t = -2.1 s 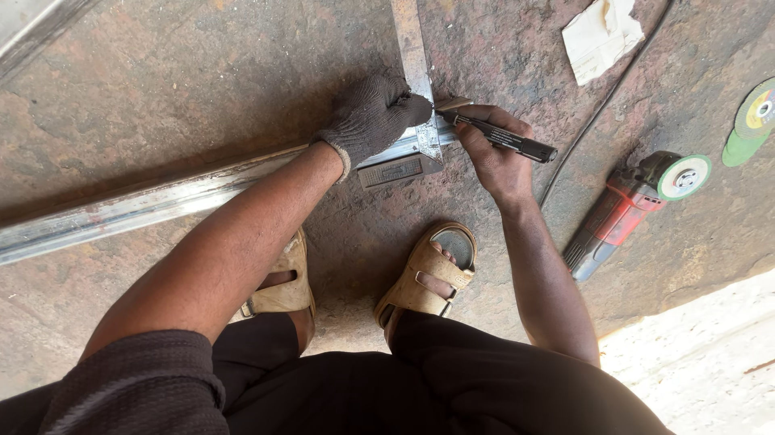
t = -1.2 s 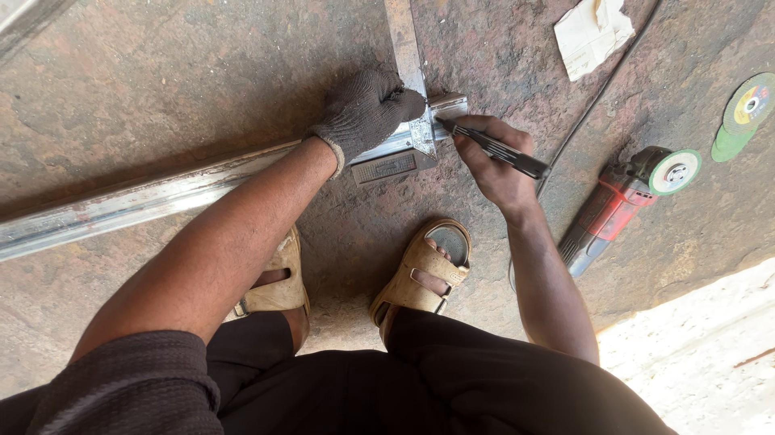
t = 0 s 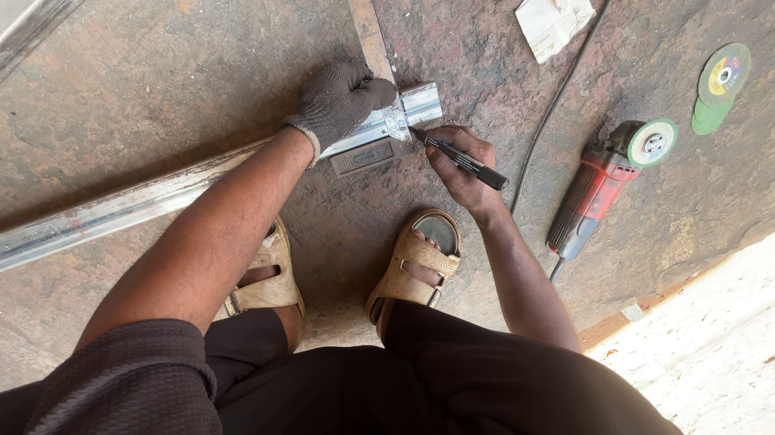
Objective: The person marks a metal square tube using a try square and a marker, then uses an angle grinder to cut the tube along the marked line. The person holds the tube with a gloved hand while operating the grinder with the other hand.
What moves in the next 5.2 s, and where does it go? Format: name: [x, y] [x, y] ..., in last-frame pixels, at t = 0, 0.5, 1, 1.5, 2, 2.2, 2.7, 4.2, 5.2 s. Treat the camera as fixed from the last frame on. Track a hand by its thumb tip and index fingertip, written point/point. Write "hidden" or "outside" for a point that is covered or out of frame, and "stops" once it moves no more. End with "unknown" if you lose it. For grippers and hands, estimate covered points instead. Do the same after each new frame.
long metal square tube: [182, 187] [181, 182] [182, 178] [180, 171] [170, 177] [170, 177] [115, 156] [143, 150] [151, 142]
steel try square: [378, 63] [376, 55] [377, 52] [376, 46] [373, 40] [419, 39] [522, 46] [431, 3] [431, 3]
black marker pen: [460, 158] [476, 163] [455, 155] [471, 129] [470, 154] [475, 149] [562, 162] [435, 115] [474, 116]
left hand: [390, 90]/[382, 99] [390, 88]/[379, 92] [391, 84]/[383, 87] [389, 81]/[380, 86] [388, 82]/[383, 83] [429, 68]/[431, 79] [340, 131]/[300, 51] [354, 125]/[313, 48] [360, 128]/[316, 47]
right hand: [429, 149]/[429, 139] [444, 149]/[440, 142] [426, 144]/[424, 132] [442, 121]/[439, 112] [442, 139]/[453, 124] [444, 130]/[461, 122] [540, 134]/[556, 133] [398, 95]/[401, 79] [450, 93]/[459, 74]

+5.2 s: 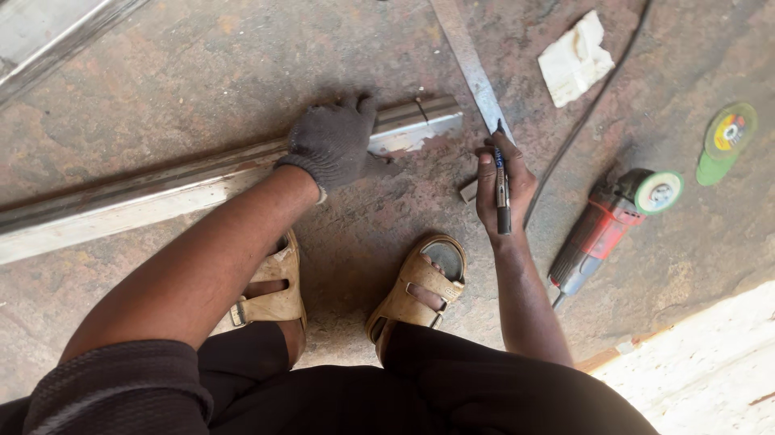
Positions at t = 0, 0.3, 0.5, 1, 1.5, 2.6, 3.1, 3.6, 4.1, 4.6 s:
long metal square tube: [203, 186] [218, 176] [220, 177] [217, 181] [219, 208] [125, 247] [266, 218] [285, 205] [284, 203] [276, 203]
steel try square: [478, 82] [493, 91] [488, 88] [471, 86] [500, 105] [332, 144] [413, 158] [411, 155] [400, 143] [402, 138]
black marker pen: [501, 179] [516, 193] [496, 186] [487, 171] [531, 200] [481, 210] [484, 210] stops
left hand: [394, 178]/[360, 99] [404, 169]/[372, 96] [406, 178]/[364, 111] [405, 116]/[367, 108] [413, 131]/[380, 117] [420, 181]/[421, 129] [426, 172]/[415, 121] [422, 173]/[412, 130] [430, 165]/[421, 126] [432, 166]/[420, 126]
right hand: [481, 156]/[491, 139] [506, 171]/[524, 155] [484, 177]/[512, 154] [470, 168]/[506, 147] [511, 178]/[533, 168] [460, 190]/[475, 184] [462, 193]/[480, 186] stops

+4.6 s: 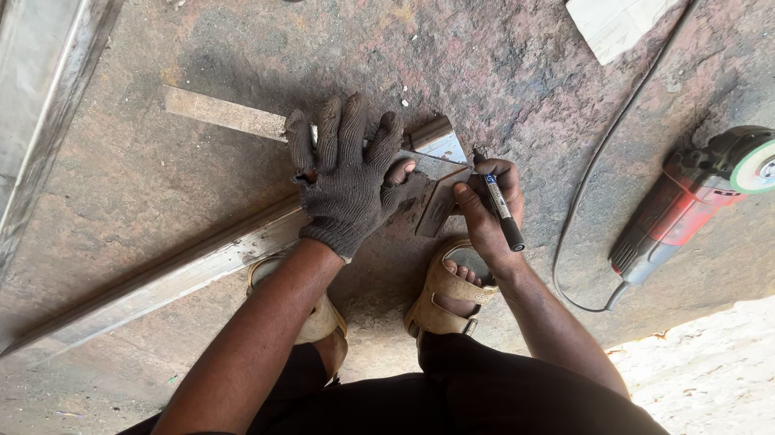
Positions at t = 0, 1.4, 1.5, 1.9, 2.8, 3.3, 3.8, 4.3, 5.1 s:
long metal square tube: [236, 248] [247, 231] [235, 239] [209, 239] [242, 238] [261, 232] [237, 238] [208, 238] [208, 242]
steel try square: [363, 145] [367, 139] [361, 140] [347, 140] [363, 145] [369, 142] [359, 139] [344, 140] [341, 141]
black marker pen: [498, 199] [474, 192] [471, 194] [463, 201] [478, 203] [473, 196] [470, 193] [463, 200] [468, 204]
left hand: [411, 165]/[391, 117] [398, 157]/[381, 109] [396, 157]/[381, 107] [393, 155]/[374, 110] [399, 166]/[382, 114] [401, 152]/[384, 112] [397, 154]/[380, 106] [394, 156]/[373, 114] [391, 157]/[373, 105]
right hand: [460, 187]/[476, 172] [445, 176]/[477, 167] [442, 176]/[473, 167] [436, 183]/[465, 176] [444, 185]/[485, 175] [446, 179]/[481, 169] [442, 177]/[477, 168] [438, 184]/[465, 178] [439, 191]/[473, 176]

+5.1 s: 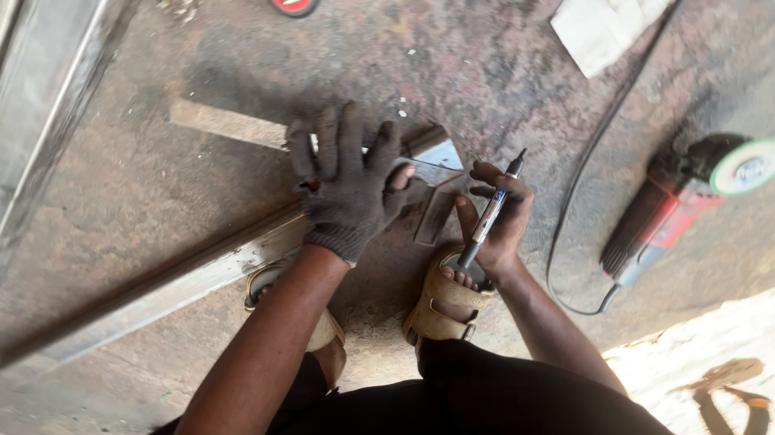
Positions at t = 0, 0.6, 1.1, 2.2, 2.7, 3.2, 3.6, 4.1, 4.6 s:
long metal square tube: [236, 257] [277, 265] [270, 268] [245, 251] [271, 245] [275, 243] [267, 247] [264, 245] [241, 244]
steel try square: [363, 152] [384, 153] [384, 150] [371, 146] [377, 145] [379, 146] [375, 147] [372, 144] [360, 143]
black marker pen: [492, 210] [511, 212] [506, 201] [486, 204] [492, 200] [490, 199] [491, 199] [484, 201] [481, 204]
right hand: [461, 198]/[496, 182] [478, 214]/[502, 181] [471, 199]/[498, 168] [450, 193]/[484, 178] [459, 189]/[494, 173] [460, 187]/[489, 169] [457, 187]/[493, 169] [455, 186]/[485, 175] [452, 187]/[481, 177]

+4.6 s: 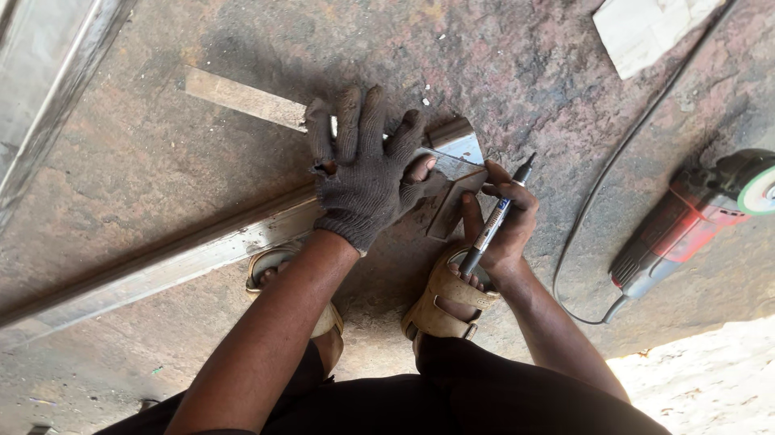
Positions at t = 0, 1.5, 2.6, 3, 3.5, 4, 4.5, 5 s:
long metal square tube: [242, 238] [255, 230] [259, 228] [261, 227] [261, 225] [263, 226] [256, 227] [254, 227]
black marker pen: [498, 216] [507, 208] [511, 207] [509, 206] [508, 202] stops
left hand: [429, 159]/[412, 112] [435, 162]/[410, 103] [434, 154]/[415, 99] [433, 153]/[415, 96] [439, 160]/[417, 105] stops
right hand: [468, 196]/[501, 189] [474, 192]/[505, 178] [479, 188]/[510, 177] [477, 186]/[507, 176] [477, 185]/[506, 173] [477, 186]/[506, 174] stops

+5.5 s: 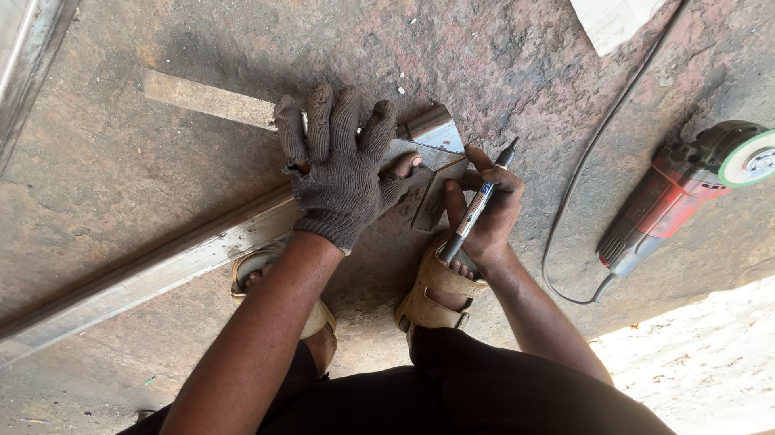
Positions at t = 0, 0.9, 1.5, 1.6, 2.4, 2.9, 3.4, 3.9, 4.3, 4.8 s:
long metal square tube: [222, 242] [233, 235] [257, 234] [254, 233] [170, 236] [174, 240] [178, 238] [180, 235] [212, 226] [226, 224]
steel try square: [354, 134] [358, 134] [370, 129] [368, 129] [317, 122] [320, 127] [318, 125] [319, 121] [341, 116] [350, 118]
black marker pen: [480, 201] [494, 207] [507, 186] [534, 178] [472, 134] [465, 131] [467, 136] [465, 135] [517, 136] [575, 139]
left hand: [412, 162]/[384, 107] [417, 154]/[388, 98] [418, 146]/[385, 92] [413, 146]/[381, 96] [396, 156]/[367, 101] [398, 159]/[370, 103] [398, 158]/[371, 103] [399, 155]/[370, 99] [413, 149]/[380, 92] [416, 144]/[386, 84]
right hand: [453, 185]/[485, 176] [461, 189]/[500, 174] [481, 173]/[508, 155] [512, 154]/[526, 141] [419, 141]/[421, 134] [412, 141]/[415, 132] [417, 138]/[423, 138] [414, 144]/[422, 140] [466, 147]/[465, 137] [515, 139]/[524, 145]

